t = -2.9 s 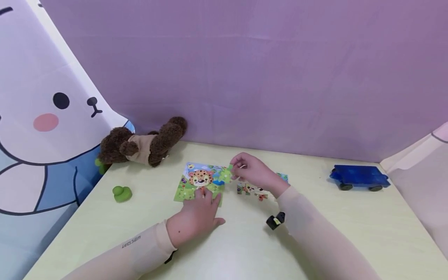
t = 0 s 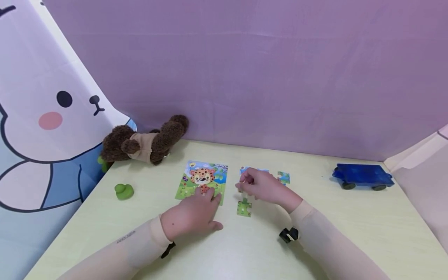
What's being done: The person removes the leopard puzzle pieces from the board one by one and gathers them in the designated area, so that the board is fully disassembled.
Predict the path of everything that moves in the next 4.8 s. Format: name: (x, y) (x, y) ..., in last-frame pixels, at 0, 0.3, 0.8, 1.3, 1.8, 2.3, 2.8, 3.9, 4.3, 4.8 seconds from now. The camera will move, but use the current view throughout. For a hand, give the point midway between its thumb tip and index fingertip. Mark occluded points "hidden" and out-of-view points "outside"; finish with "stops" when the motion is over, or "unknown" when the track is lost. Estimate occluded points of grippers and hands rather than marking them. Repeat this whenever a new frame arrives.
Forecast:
left hand: (221, 211) (220, 213) (221, 214) (221, 214) (223, 214) (226, 217) stops
right hand: (238, 186) (226, 178) (203, 174) (196, 186) (196, 188) (196, 188) (195, 188) (194, 191) (195, 192) (198, 181)

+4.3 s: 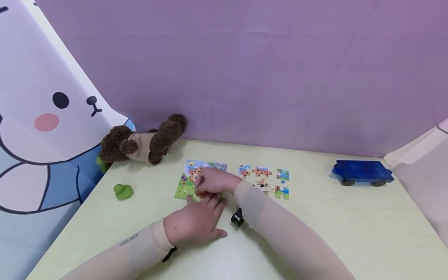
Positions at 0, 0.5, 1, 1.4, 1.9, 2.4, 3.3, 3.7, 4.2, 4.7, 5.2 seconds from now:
leopard body puzzle piece: (200, 193) (201, 188) (215, 180) (243, 184) (263, 190) (267, 207) (265, 208) stops
right hand: (194, 191) (196, 180) (211, 171) (239, 176) (258, 183) (259, 202) (257, 202) (258, 201) (256, 192) (251, 181) (233, 169)

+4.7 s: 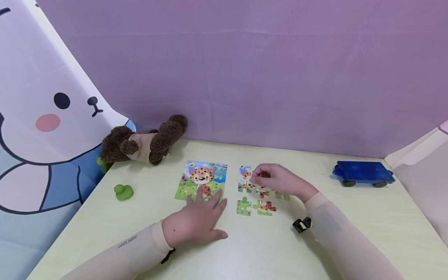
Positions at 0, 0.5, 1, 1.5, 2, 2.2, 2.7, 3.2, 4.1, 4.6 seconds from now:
green puzzle piece with leopard tail: (217, 189) (217, 189) (217, 189) (217, 189) (217, 189) (217, 189) (216, 190) (214, 191) (221, 179) (259, 180)
right hand: (251, 181) (234, 170) (213, 174) (208, 185) (209, 191) (209, 191) (209, 186) (208, 190) (215, 174) (253, 173)

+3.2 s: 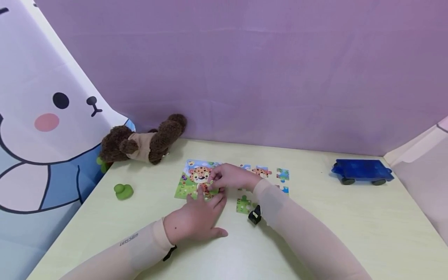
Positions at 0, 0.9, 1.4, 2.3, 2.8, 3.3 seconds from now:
green puzzle piece with leopard tail: (214, 190) (220, 178) (258, 178) (287, 208) stops
right hand: (208, 189) (215, 173) (252, 172) (282, 205) stops

